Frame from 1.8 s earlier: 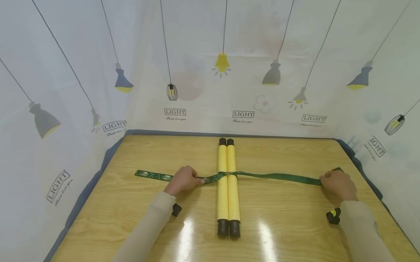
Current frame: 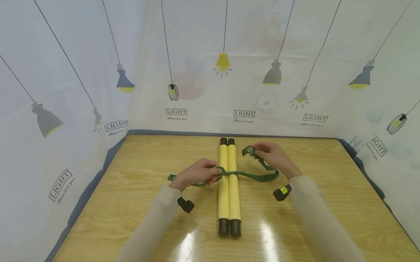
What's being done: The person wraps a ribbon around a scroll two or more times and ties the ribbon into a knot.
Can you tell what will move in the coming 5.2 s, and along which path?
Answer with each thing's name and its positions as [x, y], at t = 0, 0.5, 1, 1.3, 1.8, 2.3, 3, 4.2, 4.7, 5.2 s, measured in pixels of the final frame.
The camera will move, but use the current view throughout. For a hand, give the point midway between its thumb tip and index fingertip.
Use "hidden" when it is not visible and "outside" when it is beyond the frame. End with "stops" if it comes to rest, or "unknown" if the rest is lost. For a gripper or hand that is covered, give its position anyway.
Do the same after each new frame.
left hand: [218, 172] [220, 172] [218, 170] [220, 169] [221, 169] [220, 160] [222, 159] [223, 178] [239, 186] [238, 188]
right hand: [252, 148] [232, 145] [230, 156] [224, 166] [222, 168] [225, 166] [228, 165] [230, 161] stops

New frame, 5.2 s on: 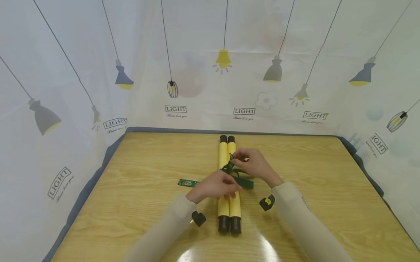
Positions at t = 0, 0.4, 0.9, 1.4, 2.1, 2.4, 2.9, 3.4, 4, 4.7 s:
left hand: [238, 186] [228, 165] [231, 164] [225, 163] [221, 162] [219, 161] [216, 160] [212, 160] [209, 154] [227, 175]
right hand: [231, 159] [229, 160] [227, 160] [232, 170] [243, 181] [253, 185] [271, 189] [282, 194] [278, 187] [245, 164]

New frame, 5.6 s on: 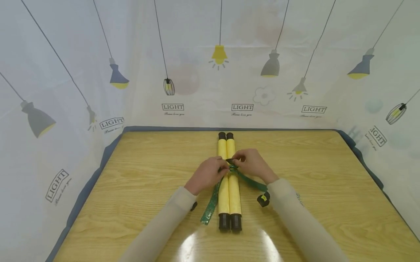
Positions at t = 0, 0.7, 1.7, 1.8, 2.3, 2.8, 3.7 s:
left hand: [229, 169] [227, 163] [219, 161] [217, 161] [211, 159] [207, 159] [203, 168]
right hand: [232, 160] [232, 159] [234, 158] [234, 158] [242, 155] [254, 159] [266, 163]

